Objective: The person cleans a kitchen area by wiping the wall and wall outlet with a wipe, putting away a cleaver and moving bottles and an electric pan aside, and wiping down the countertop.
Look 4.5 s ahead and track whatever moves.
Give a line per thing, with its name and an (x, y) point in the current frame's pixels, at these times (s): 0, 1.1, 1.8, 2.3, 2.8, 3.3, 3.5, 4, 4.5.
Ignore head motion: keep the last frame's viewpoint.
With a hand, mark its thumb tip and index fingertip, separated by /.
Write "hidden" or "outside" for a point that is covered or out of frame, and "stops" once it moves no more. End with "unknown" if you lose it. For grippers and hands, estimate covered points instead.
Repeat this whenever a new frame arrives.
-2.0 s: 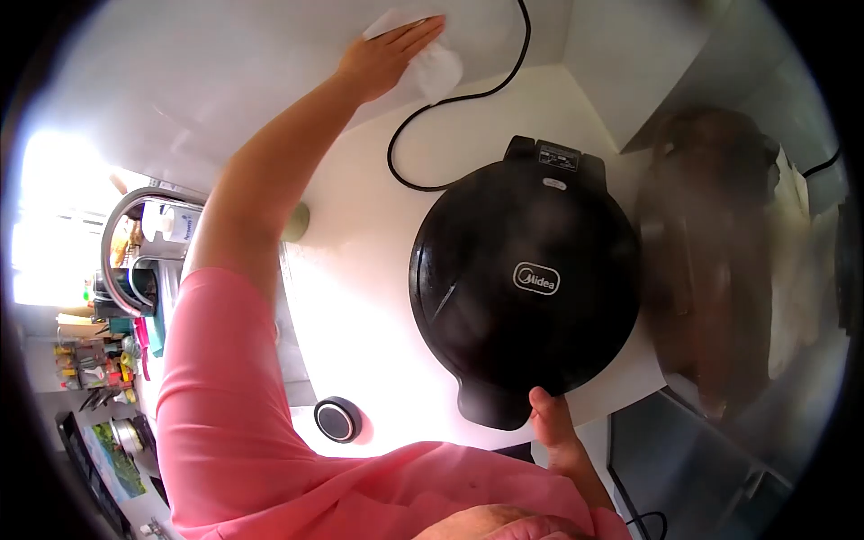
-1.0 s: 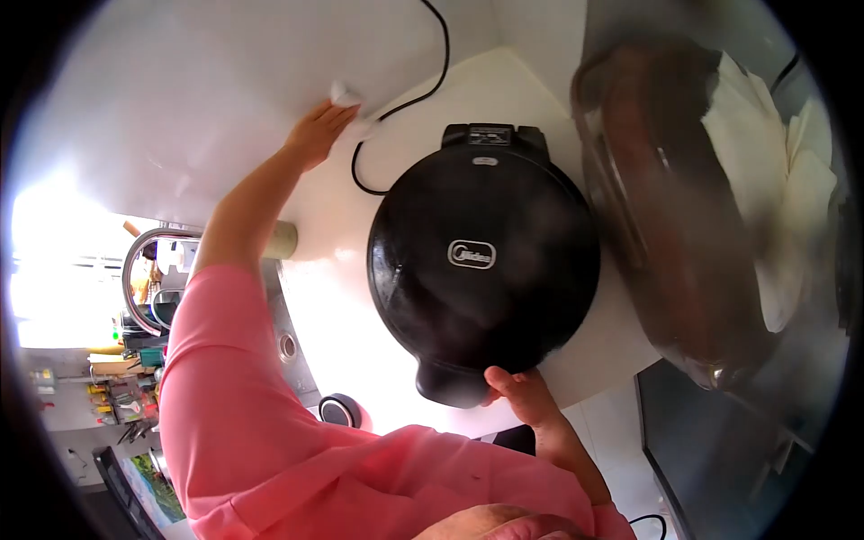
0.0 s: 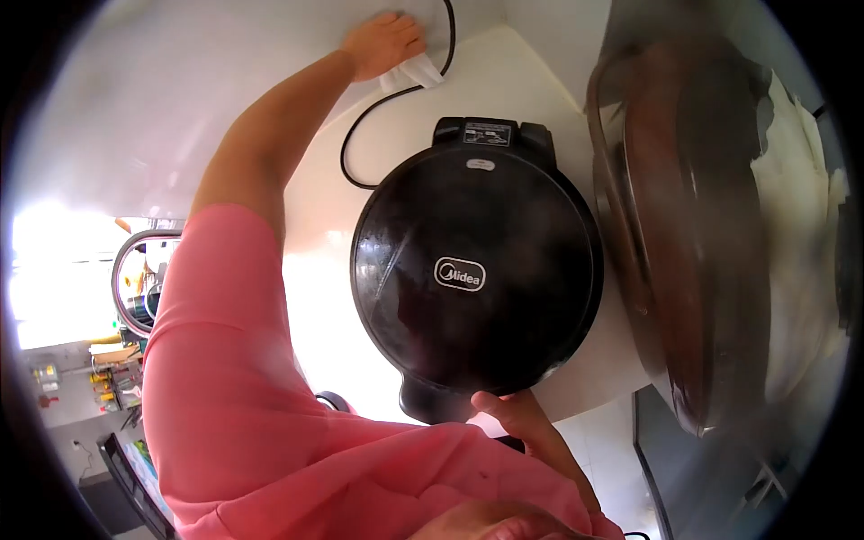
white wipe: (412, 70) (371, 74) (310, 157) (236, 309) (389, 84) (425, 40) (426, 51) hidden hidden
left hand: (403, 49)/(414, 43) (342, 105)/(367, 83) (289, 154)/(298, 133) (212, 305)/(221, 272) (328, 305)/(316, 286) (324, 320)/(310, 287) stops
right hand: (467, 398)/(474, 366) (480, 402)/(471, 366) (478, 439)/(469, 437) (257, 352)/(241, 278) (392, 93)/(404, 87) (431, 25)/(447, 31) (426, 35)/(445, 40) (396, 75)/(406, 73) (490, 45)/(496, 33)

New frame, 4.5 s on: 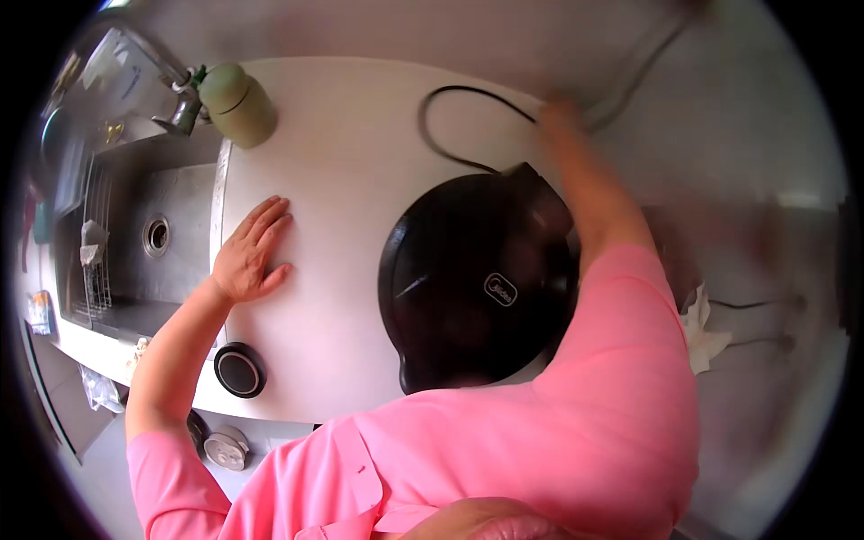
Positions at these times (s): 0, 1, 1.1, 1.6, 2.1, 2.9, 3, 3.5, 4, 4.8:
white wipe: hidden hidden hidden hidden hidden (368, 137) (423, 104) (489, 79) (437, 66) (445, 69)
right hand: (544, 107)/(552, 101) (539, 152)/(541, 146) (551, 154)/(553, 151) (569, 135)/(573, 130) (573, 181)/(578, 179) (383, 141)/(386, 138) (409, 121)/(414, 119) (479, 96)/(494, 84) (434, 74)/(437, 76) (448, 66)/(458, 72)

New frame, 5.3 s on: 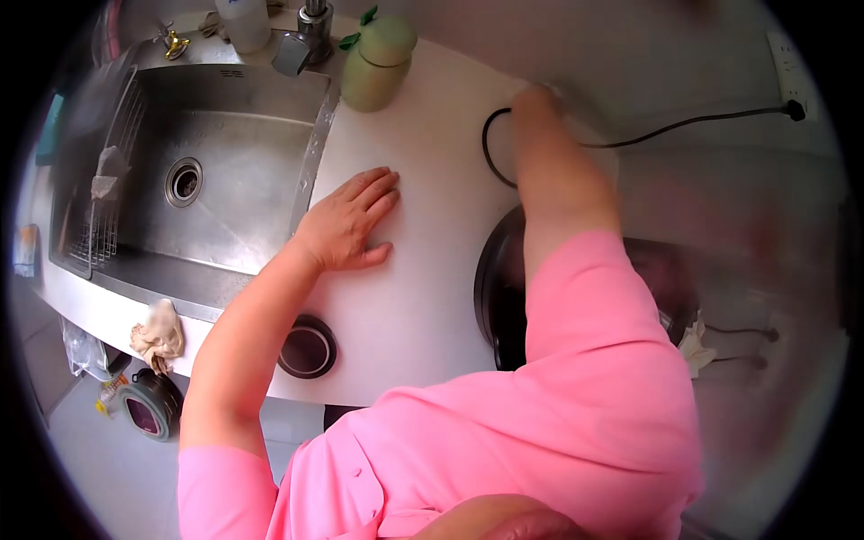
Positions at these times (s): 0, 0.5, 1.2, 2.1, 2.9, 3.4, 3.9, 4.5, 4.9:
white wipe: (548, 92) (491, 69) (469, 49) (548, 33) (523, 62) (495, 17) (482, 56) (469, 13) (506, 17)
right hand: (518, 88)/(526, 85) (487, 78)/(495, 77) (496, 51)/(491, 53) (573, 30)/(577, 30) (532, 65)/(525, 60) (515, 22)/(507, 14) (501, 45)/(496, 37) (476, 22)/(475, 9) (533, 22)/(536, 10)

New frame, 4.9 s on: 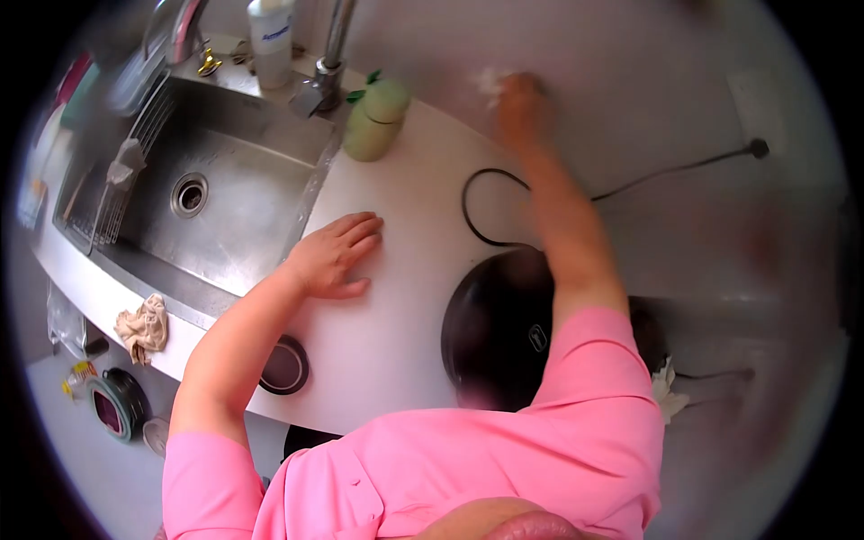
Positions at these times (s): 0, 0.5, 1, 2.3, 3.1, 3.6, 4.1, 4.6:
white wipe: (491, 85) (603, 88) (596, 96) (611, 94) (598, 92) (596, 92) (591, 81) (561, 60)
right hand: (515, 89)/(518, 79) (617, 95)/(620, 89) (612, 103)/(614, 104) (617, 93)/(619, 92) (606, 88)/(603, 87) (601, 85)/(599, 89) (599, 78)/(598, 82) (568, 53)/(565, 60)

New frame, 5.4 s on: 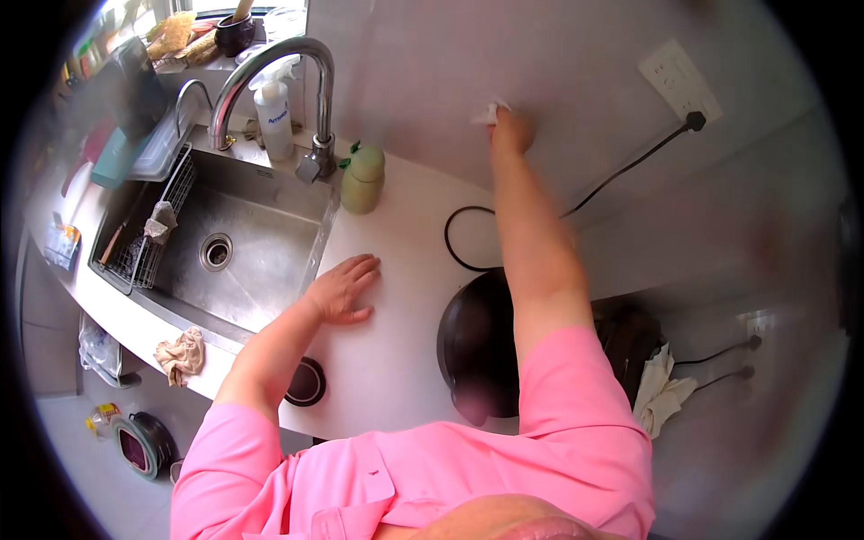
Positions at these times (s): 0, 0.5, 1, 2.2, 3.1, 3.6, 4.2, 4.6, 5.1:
white wipe: (490, 113) (488, 112) (487, 147) (495, 187) (474, 200) (462, 207) (491, 213) (422, 247) (441, 206)
black power cord: (474, 208) (474, 208) (474, 208) (474, 208) (474, 208) (474, 208) (474, 208) (474, 208) (435, 234)
right hand: (498, 99)/(497, 103) (501, 94)/(503, 100) (493, 138)/(494, 148) (506, 181)/(502, 174) (559, 239)/(561, 233) (467, 215)/(465, 203) (495, 219)/(496, 208) (430, 246)/(422, 235) (445, 210)/(443, 198)

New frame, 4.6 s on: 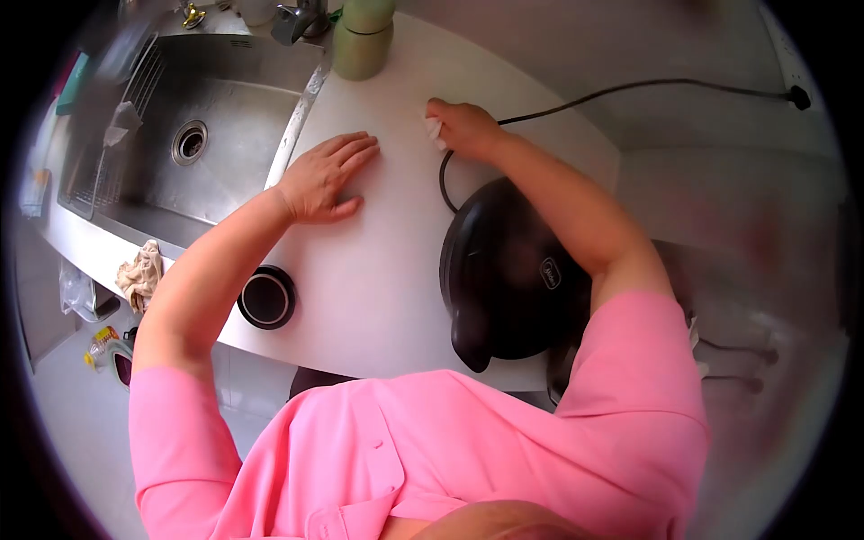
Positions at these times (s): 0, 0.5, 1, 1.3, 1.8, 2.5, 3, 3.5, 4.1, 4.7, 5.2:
white wipe: (435, 128) (466, 82) (536, 127) (479, 155) (350, 93) (428, 64) (457, 75) (433, 99) (463, 50) (405, 28) (354, 14)
green bottle with leaf-shaped strap: (363, 38) (363, 38) (363, 38) (363, 38) (363, 38) (363, 38) (363, 38) (363, 38) (363, 24) (241, 186) (158, 243)
black power cord: (445, 158) (455, 114) (480, 147) (467, 157) (459, 149) stops
left hand: (362, 201)/(381, 149) (478, 170)/(484, 150) (451, 208)/(455, 205) (450, 223)/(460, 209) (438, 238)/(452, 210) (439, 242)/(452, 206) (436, 242)/(453, 204) (440, 240)/(455, 201) (398, 40)/(327, 22) (272, 223)/(229, 141) (188, 278)/(138, 232)
right hand: (446, 128)/(436, 114) (471, 87)/(470, 72) (528, 134)/(535, 130) (473, 151)/(479, 149) (365, 104)/(363, 93) (426, 65)/(424, 63) (461, 82)/(459, 76) (451, 93)/(444, 87) (468, 51)/(465, 45) (332, 9)/(330, 6) (369, 15)/(366, 12)

